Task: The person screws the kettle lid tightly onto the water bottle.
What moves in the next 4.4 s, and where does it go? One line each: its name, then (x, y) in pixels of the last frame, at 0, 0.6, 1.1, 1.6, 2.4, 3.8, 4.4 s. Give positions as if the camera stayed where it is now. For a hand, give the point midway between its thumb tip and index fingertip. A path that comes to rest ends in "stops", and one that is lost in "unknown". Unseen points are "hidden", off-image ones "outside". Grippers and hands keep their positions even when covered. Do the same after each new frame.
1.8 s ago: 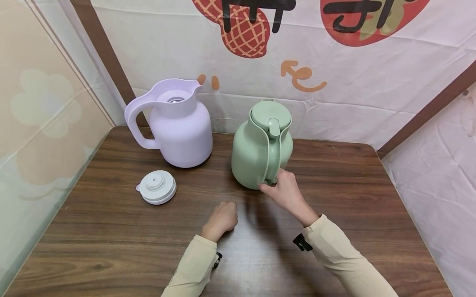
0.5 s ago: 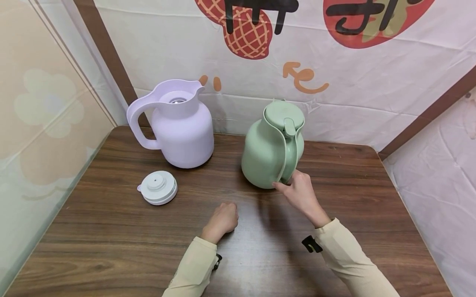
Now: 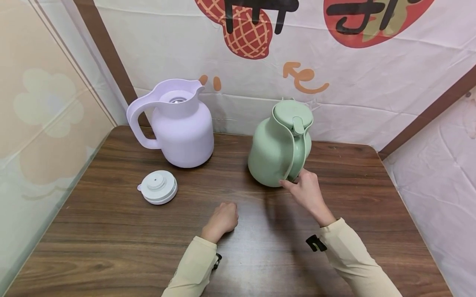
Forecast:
green thermos kettle: (280, 145) (281, 145) (285, 146) (303, 143) (327, 142) (345, 140) (346, 138)
right hand: (273, 177) (277, 176) (282, 176) (298, 172) (321, 170) (343, 167) (346, 167)

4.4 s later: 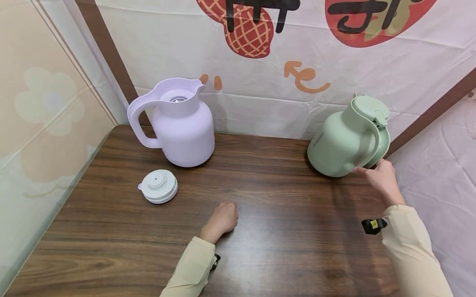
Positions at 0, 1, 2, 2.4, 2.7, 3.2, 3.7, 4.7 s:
left hand: (225, 215) (225, 214) (225, 214) (224, 214) (220, 212) (206, 200) (178, 181) (133, 146)
right hand: (347, 167) (348, 173) (298, 208) (287, 216) (284, 218) stops

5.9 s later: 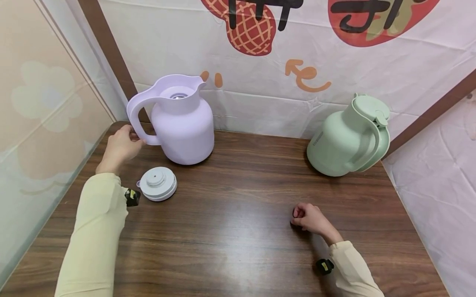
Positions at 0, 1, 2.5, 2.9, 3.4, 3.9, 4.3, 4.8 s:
purple thermos kettle: (181, 123) (182, 125) (187, 128) (188, 128) (191, 130) (198, 133) (204, 135) (214, 139)
left hand: (132, 136) (140, 147) (170, 159) (171, 159) (174, 164) (181, 167) (186, 170) (196, 175)
right hand: (284, 219) (284, 219) (284, 219) (284, 219) (284, 219) (284, 219) (284, 217) (279, 206)

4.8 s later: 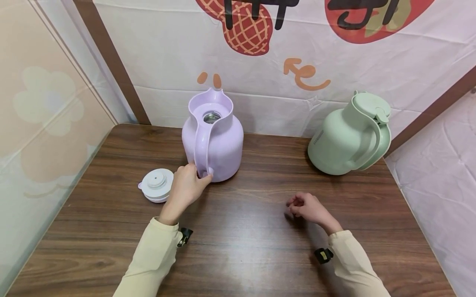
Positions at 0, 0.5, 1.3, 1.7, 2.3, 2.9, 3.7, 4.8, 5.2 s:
purple thermos kettle: (213, 139) (225, 144) (244, 151) (251, 153) (259, 154) (264, 153) (267, 151) stops
left hand: (195, 176) (209, 182) (230, 189) (238, 191) (245, 192) (253, 192) (257, 191) (258, 190) (248, 189)
right hand: (280, 206) (271, 197) (265, 181) (265, 175) (270, 172) (276, 169) (279, 166) (281, 173) (274, 184)

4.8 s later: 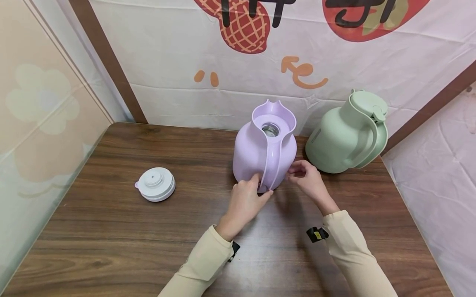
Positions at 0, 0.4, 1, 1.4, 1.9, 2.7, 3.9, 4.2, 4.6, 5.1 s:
white and purple kettle lid: (156, 184) (156, 184) (156, 184) (156, 184) (156, 184) (159, 184) (160, 178) (162, 171) (164, 160) (171, 140)
left hand: (255, 189) (246, 188) (217, 182) (190, 174) (165, 172) (156, 178) (156, 170) (156, 164) (156, 154) (161, 137)
right hand: (279, 172) (271, 183) (259, 187) (253, 187) stops

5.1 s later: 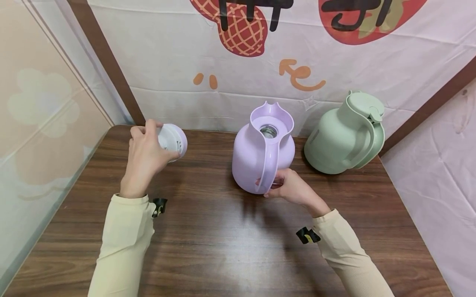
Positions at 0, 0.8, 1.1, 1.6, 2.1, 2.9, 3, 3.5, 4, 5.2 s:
white and purple kettle lid: (170, 143) (182, 128) (187, 122) (200, 111) (209, 105) (241, 96) (244, 95) (258, 94) (273, 92) (287, 108)
left hand: (160, 140) (171, 128) (177, 122) (189, 112) (197, 105) (226, 98) (229, 98) (242, 96) (258, 94) (272, 106)

